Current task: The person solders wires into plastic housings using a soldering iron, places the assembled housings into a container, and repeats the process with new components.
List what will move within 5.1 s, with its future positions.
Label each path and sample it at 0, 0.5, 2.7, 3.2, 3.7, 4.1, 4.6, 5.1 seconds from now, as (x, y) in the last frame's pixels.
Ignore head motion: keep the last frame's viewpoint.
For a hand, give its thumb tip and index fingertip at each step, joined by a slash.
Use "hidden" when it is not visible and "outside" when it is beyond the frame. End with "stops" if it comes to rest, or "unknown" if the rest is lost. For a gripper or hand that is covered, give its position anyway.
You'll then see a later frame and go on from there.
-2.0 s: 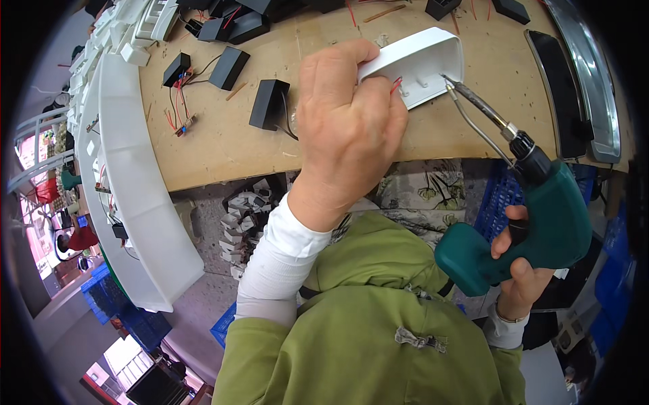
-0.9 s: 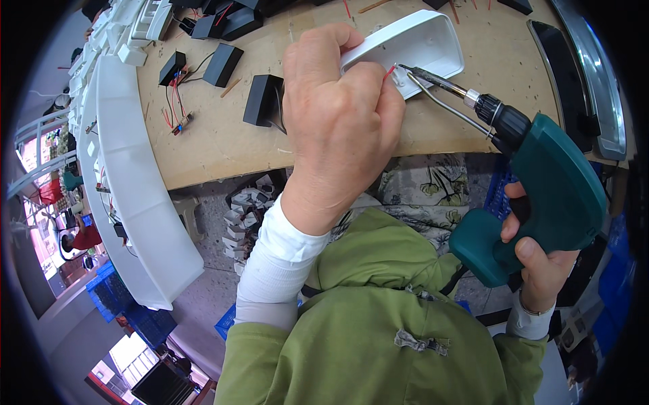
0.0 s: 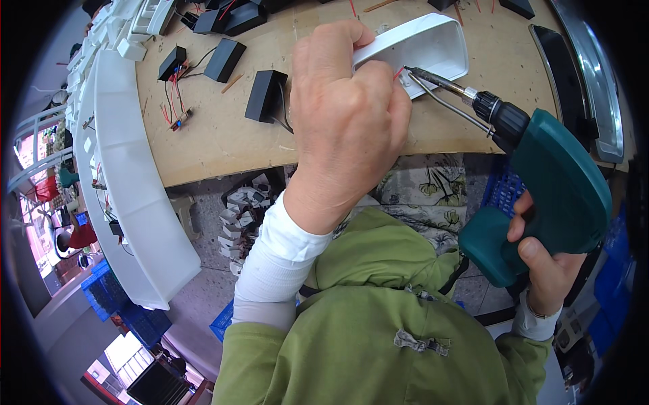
green soldering gun: (556, 179) (556, 183) (554, 177) (553, 176) (553, 177) (555, 181) (573, 197) (584, 205)
right hand: (521, 241)/(541, 175) (520, 244)/(540, 182) (525, 236)/(540, 167) (522, 235)/(540, 166) (521, 236)/(539, 170) (523, 240)/(542, 168) (540, 256)/(558, 178) (552, 266)/(564, 186)

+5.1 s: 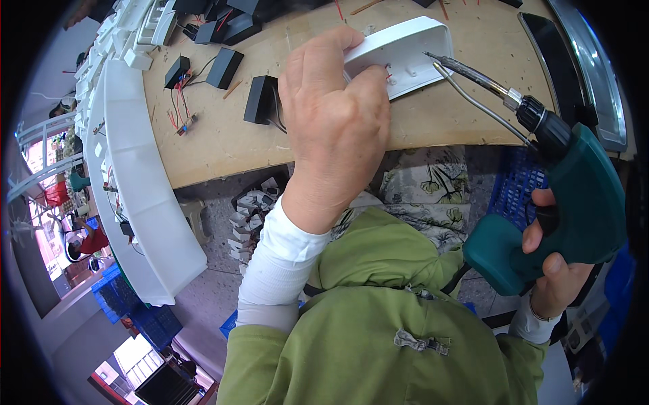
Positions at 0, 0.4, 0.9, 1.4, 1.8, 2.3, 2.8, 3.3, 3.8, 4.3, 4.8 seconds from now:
green soldering gun: (585, 192) (587, 195) (585, 193) (588, 197) (590, 198) (587, 195) (597, 165) (549, 98) (519, 69) (550, 69) (567, 190)
white plastic housing: (400, 59) (402, 58) (398, 56) (397, 62) (394, 59) (394, 59) (393, 59) (393, 59) (397, 55) (393, 38) (400, 40)
black box with wired circuit board: (261, 99) (262, 98) (259, 98) (257, 99) (256, 99) (257, 99) (339, 119) (256, 100) (250, 100) (258, 96) (261, 94)
left hand: (376, 85)/(375, 79) (377, 85)/(376, 78) (375, 83)/(374, 71) (364, 70)/(351, 34) (363, 66)/(349, 43) (364, 69)/(352, 45) (358, 105)/(335, 65) (363, 91)/(362, 81) (361, 58)/(360, 50) (360, 30)/(358, 26) (363, 33)/(361, 29)
right hand: (553, 258)/(565, 175) (554, 258)/(566, 175) (552, 257)/(564, 177) (555, 264)/(565, 180) (557, 267)/(564, 183) (561, 266)/(561, 183) (580, 223)/(575, 144) (550, 132)/(519, 74) (518, 89)/(485, 51) (547, 113)/(515, 58) (537, 248)/(546, 172)

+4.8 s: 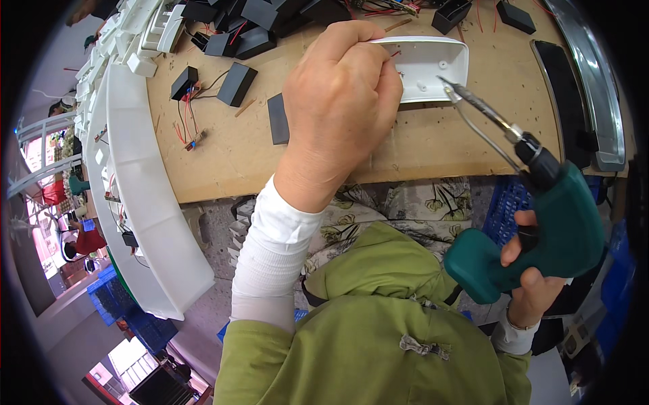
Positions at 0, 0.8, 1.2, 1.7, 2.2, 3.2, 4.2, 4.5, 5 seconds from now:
green soldering gun: (563, 218) (544, 189) (543, 183) (544, 184) (541, 187) (576, 226) (564, 205) (562, 178) (561, 166)
black box with wired circuit board: (278, 118) (278, 119) (279, 119) (279, 119) (279, 119) (270, 124) (376, 114) (381, 107) (381, 105)
right hand: (532, 271)/(545, 198) (510, 238)/(525, 171) (506, 234)/(525, 167) (503, 236)/(519, 175) (501, 240)/(518, 177) (535, 274)/(562, 199) (532, 258)/(552, 187) (528, 229)/(546, 163) (522, 220)/(544, 158)

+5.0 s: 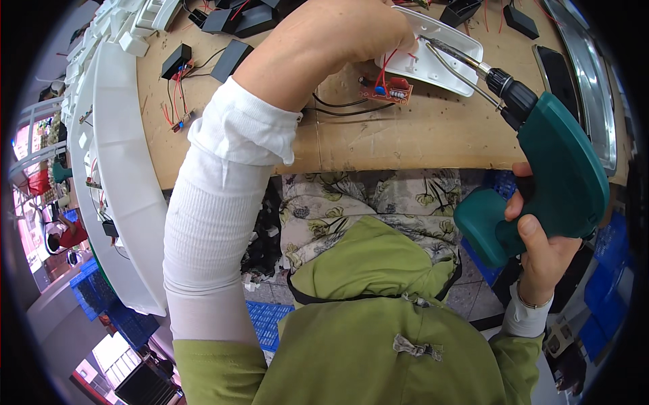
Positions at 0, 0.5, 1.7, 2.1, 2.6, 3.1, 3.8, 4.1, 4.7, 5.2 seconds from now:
green soldering gun: (561, 164) (564, 164) (597, 207) (596, 209) (596, 201) (597, 201) (598, 195) (599, 187) (597, 178) (559, 95)
white plastic housing: hidden hidden hidden hidden hidden (182, 9) (182, 9) (189, 0) outside (409, 53)
right hand: (523, 214)/(544, 156) (525, 217)/(545, 162) (563, 257)/(583, 187) (561, 257)/(583, 188) (564, 251)/(582, 182) (569, 243)/(586, 182) (571, 235)/(585, 176) (573, 226)/(584, 171) (577, 226)/(584, 163) (574, 141)/(528, 69)

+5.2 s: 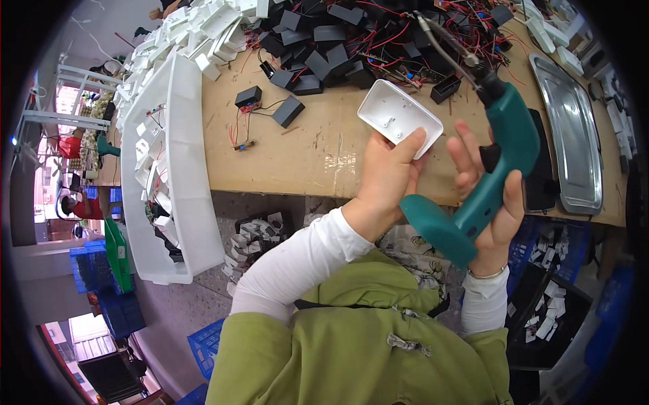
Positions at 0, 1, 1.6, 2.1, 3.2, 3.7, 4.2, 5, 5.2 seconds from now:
green soldering gun: (510, 137) (491, 126) (501, 125) (492, 125) (498, 127) (509, 132) (521, 147) (506, 145) (503, 152)
white plastic housing: (400, 118) (390, 133) stops
black box with wired circuit board: (248, 96) (248, 96) (248, 96) (248, 96) (214, 101) (241, 132) (230, 143) (264, 142) (243, 141)
left hand: (420, 131)/(413, 116) (195, 192)/(167, 178) (186, 207)/(173, 197) (237, 131)/(239, 120) (227, 103)/(219, 88) (249, 140)/(237, 120) (252, 146)/(239, 155) (262, 138)/(264, 134) (301, 132)/(299, 122)
right hand: (522, 170)/(488, 123) (499, 161)/(473, 123) (502, 157)/(474, 127) (497, 159)/(476, 121) (504, 165)/(484, 122) (512, 173)/(494, 127) (518, 193)/(505, 137) (511, 188)/(491, 135) (509, 192)/(486, 138)

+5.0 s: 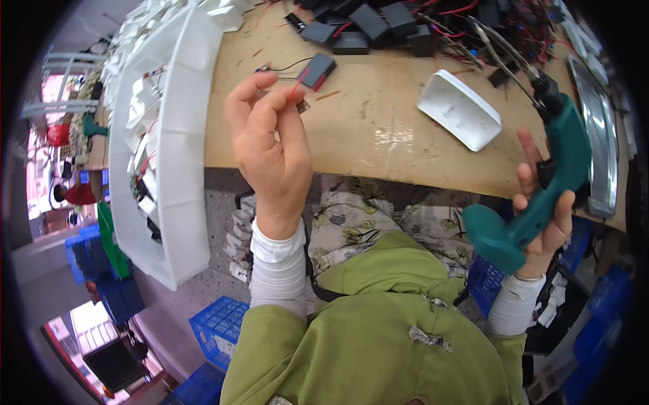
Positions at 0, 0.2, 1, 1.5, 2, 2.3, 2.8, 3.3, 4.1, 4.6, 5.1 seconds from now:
green soldering gun: (565, 147) (562, 153) (540, 145) (537, 139) (534, 133) (533, 129) (580, 209) (540, 255) (534, 234) (532, 214) (532, 210)
white plastic housing: (458, 110) (458, 110) (458, 117) (457, 115) (455, 114) (454, 112) (450, 106) (446, 98) (448, 102) stops
black box with wired circuit board: (300, 104) (270, 102) (305, 103) (328, 112) (336, 117) (333, 117) stops
left hand: (297, 100)/(301, 94) (348, 95)/(347, 83) (398, 129)/(409, 116) (422, 145)/(428, 132) (423, 137)/(426, 127) (421, 132)/(424, 124) (429, 113)/(428, 105) (424, 105)/(421, 104) (426, 110)/(425, 108) stops
right hand: (568, 192)/(547, 131) (567, 196)/(543, 134) (549, 174)/(518, 129) unknown

